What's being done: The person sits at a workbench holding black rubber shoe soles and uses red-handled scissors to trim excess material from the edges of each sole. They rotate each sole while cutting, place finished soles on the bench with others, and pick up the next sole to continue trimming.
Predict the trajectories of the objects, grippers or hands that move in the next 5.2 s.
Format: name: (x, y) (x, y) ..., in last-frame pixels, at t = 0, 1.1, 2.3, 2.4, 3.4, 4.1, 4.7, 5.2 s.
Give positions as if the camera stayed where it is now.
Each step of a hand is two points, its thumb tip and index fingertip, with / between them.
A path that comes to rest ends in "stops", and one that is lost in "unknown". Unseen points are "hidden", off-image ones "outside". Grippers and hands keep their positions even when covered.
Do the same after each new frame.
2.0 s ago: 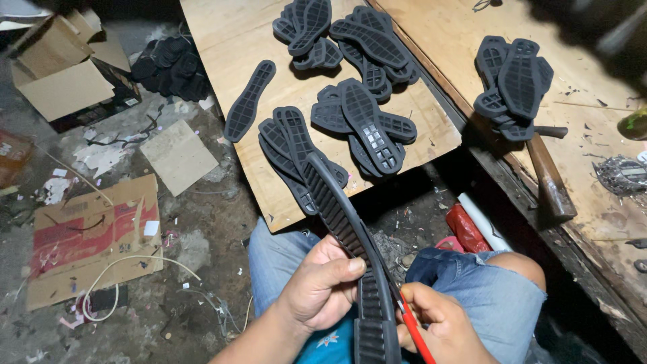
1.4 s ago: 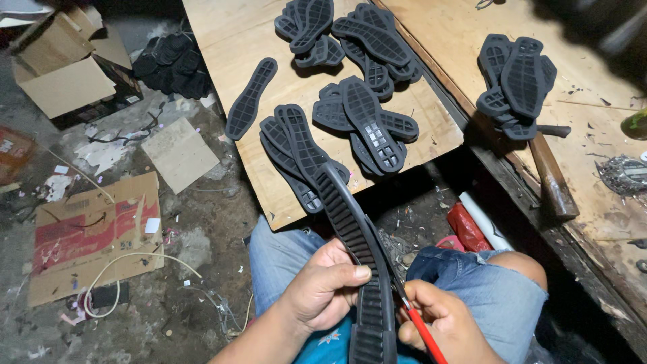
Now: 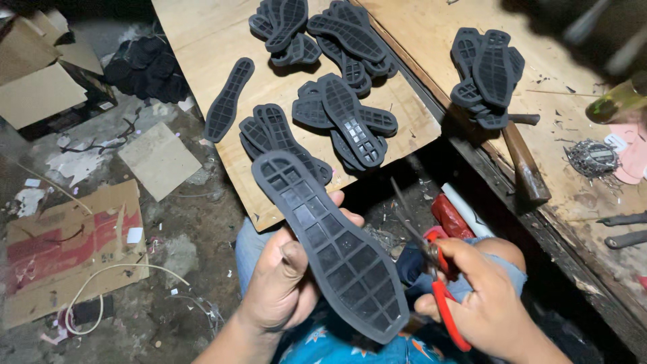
red-handled scissors: (433, 257) (422, 268) (419, 265) (419, 265) (420, 264) (423, 264) (419, 266) (417, 266)
black rubber shoe sole: (329, 246) (323, 248) (330, 246) (331, 247) (336, 248) (338, 246) (342, 250) (342, 250)
left hand: (284, 249)/(336, 199) (279, 252)/(332, 204) (322, 271)/(343, 219) (322, 271)/(343, 220) (314, 251)/(339, 216) (331, 261)/(346, 221) (338, 269)/(352, 230) (345, 274)/(358, 234)
right hand: (420, 305)/(434, 247) (428, 313)/(444, 277) (420, 304)/(437, 267) (420, 305)/(438, 265) (418, 300)/(441, 260) (423, 300)/(444, 261) (421, 301)/(440, 263) (418, 304)/(437, 269)

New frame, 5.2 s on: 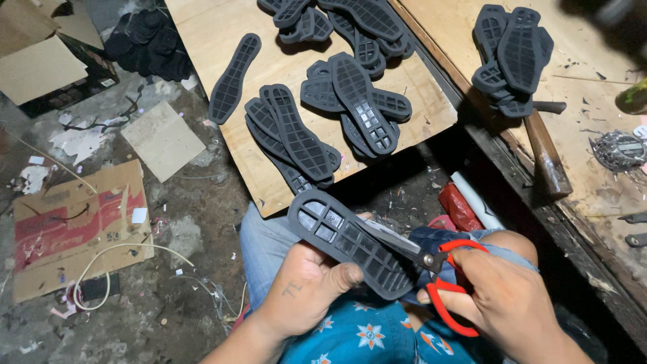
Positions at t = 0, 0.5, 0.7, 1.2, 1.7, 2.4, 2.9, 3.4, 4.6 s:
red-handled scissors: (429, 260) (429, 260) (427, 257) (426, 259) (424, 251) (425, 252) (424, 253) (443, 256) (432, 249)
black rubber shoe sole: (353, 244) (356, 245) (359, 246) (364, 249) (368, 247) (368, 249) (370, 251) (339, 262) (362, 230)
left hand: (357, 270)/(370, 226) (362, 276)/(374, 240) (370, 280)/(381, 248) (356, 262)/(384, 259) (339, 241)/(381, 234) (342, 248)/(383, 242) (341, 250)/(383, 253) (301, 190)/(327, 203) (302, 180)/(336, 164)
right hand: (428, 299)/(449, 264) (423, 298)/(441, 262) (429, 295)/(452, 262) (420, 298)/(440, 261) (419, 294)/(444, 261) (422, 290)/(445, 261) (423, 288)/(445, 260) (442, 288)/(441, 260) (412, 290)/(404, 256)

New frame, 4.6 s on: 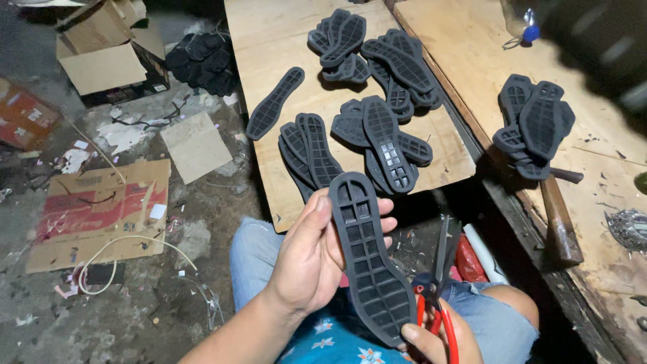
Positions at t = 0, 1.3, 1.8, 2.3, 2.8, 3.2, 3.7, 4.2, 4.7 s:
red-handled scissors: (434, 292) (449, 280) (466, 283) (457, 272) (433, 296) (401, 315) (397, 324) stops
black rubber shoe sole: (368, 258) (352, 240) (347, 237) (351, 238) (349, 239) (350, 240) (347, 240) (352, 243) (362, 255)
left hand: (322, 199)/(355, 190) (314, 201)/(300, 180) (303, 197)/(293, 179) (346, 235)/(341, 199) (357, 242)/(356, 203) (354, 246)/(358, 220) (354, 247)/(358, 225) (355, 251)/(361, 231) (366, 262)/(373, 245)
right hand: (408, 331)/(405, 295) (440, 312)/(427, 282) (433, 316)/(429, 281) (423, 302)/(417, 289) (398, 340)/(397, 309) (407, 345)/(381, 308) (405, 363)/(379, 337) (391, 361)/(378, 328) (389, 355)/(381, 327)

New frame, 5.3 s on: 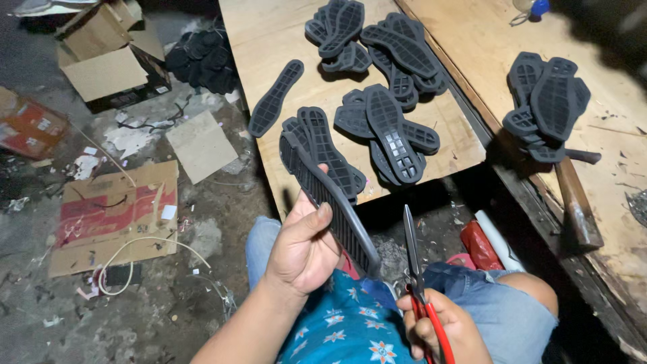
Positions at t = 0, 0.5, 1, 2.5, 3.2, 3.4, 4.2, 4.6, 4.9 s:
red-handled scissors: (418, 289) (416, 289) (412, 288) (444, 279) (482, 277) (493, 281) stops
black rubber shoe sole: (330, 202) (329, 199) (326, 199) (364, 247) (347, 227) (341, 230) (272, 91) (274, 100) (274, 100)
left hand: (327, 208)/(326, 167) (319, 211)/(320, 166) (311, 205)/(325, 177) (357, 259)/(356, 218) (325, 223)/(321, 178) (316, 209)/(321, 184) (249, 106)/(238, 104) (331, 180)/(321, 156) (327, 208)/(334, 179)
right hand: (425, 325)/(402, 306) (421, 319)/(401, 304) (414, 316)/(398, 305) (432, 327)/(452, 273) (464, 309)/(478, 280) (479, 303)/(501, 292) (480, 294)/(497, 287) stops

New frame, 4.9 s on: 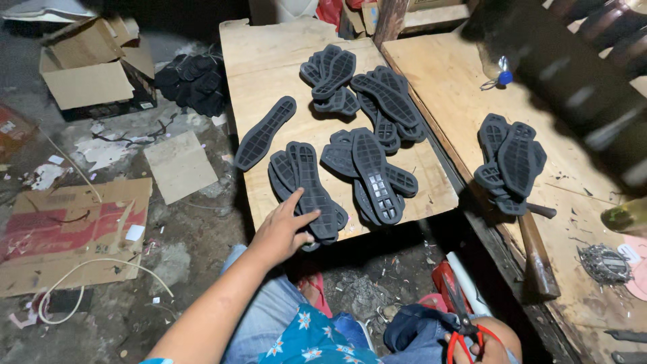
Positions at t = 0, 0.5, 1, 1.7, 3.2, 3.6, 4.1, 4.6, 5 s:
red-handled scissors: (465, 326) (462, 318) (482, 268) (380, 335) (381, 354) (380, 355) (402, 340) (393, 335) (396, 323)
black rubber shoe sole: (312, 192) (297, 180) (414, 319) (336, 278) (329, 265) (330, 262) (320, 266) (311, 290) (327, 303)
left hand: (308, 241)/(317, 213) (258, 196)/(262, 185) outside/(367, 319) (319, 237)/(330, 218) (335, 291)/(330, 231) (334, 292)/(327, 228) (294, 258)/(308, 222) (300, 276)/(314, 258) (305, 264)/(323, 257)
right hand: (449, 338)/(468, 330) (451, 331)/(456, 324) (434, 294)/(435, 269) outside/(363, 333) outside/(361, 357) outside/(364, 361) outside/(386, 344) outside/(381, 337) outside/(401, 325)

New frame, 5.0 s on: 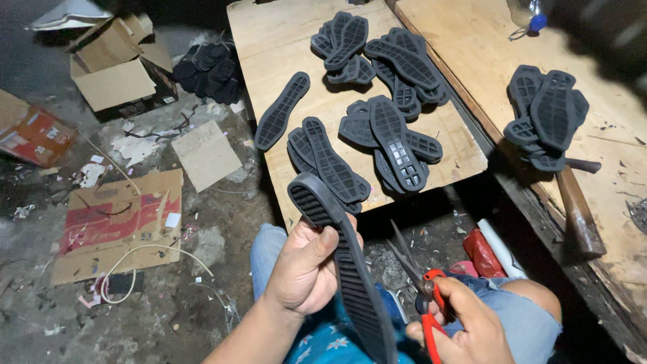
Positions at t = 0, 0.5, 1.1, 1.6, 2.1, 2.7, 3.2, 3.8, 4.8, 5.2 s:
red-handled scissors: (425, 288) (415, 297) (415, 301) (417, 296) (415, 286) (423, 282) (421, 289) (423, 289) (434, 301) (439, 304)
black rubber shoe sole: (347, 258) (355, 269) (355, 274) (361, 278) (367, 281) (367, 252) (369, 263) (369, 265) (361, 262) (358, 260)
left hand: (328, 230)/(345, 223) (335, 248)/(341, 229) (337, 250)/(353, 242) (343, 263)/(355, 245) (354, 267)/(366, 244) (335, 242)/(341, 215) (341, 245)/(351, 226) (346, 256)/(346, 231) (350, 270)/(358, 249) (344, 271)/(359, 246)
right hand: (415, 333)/(430, 290) (414, 333)/(427, 294) (415, 333)/(434, 305) (408, 335)/(435, 298) (416, 317)/(436, 284) (408, 320)/(436, 277) (411, 322)/(433, 289) (411, 328)/(440, 291) (426, 339)/(449, 297) (434, 343)/(457, 303)

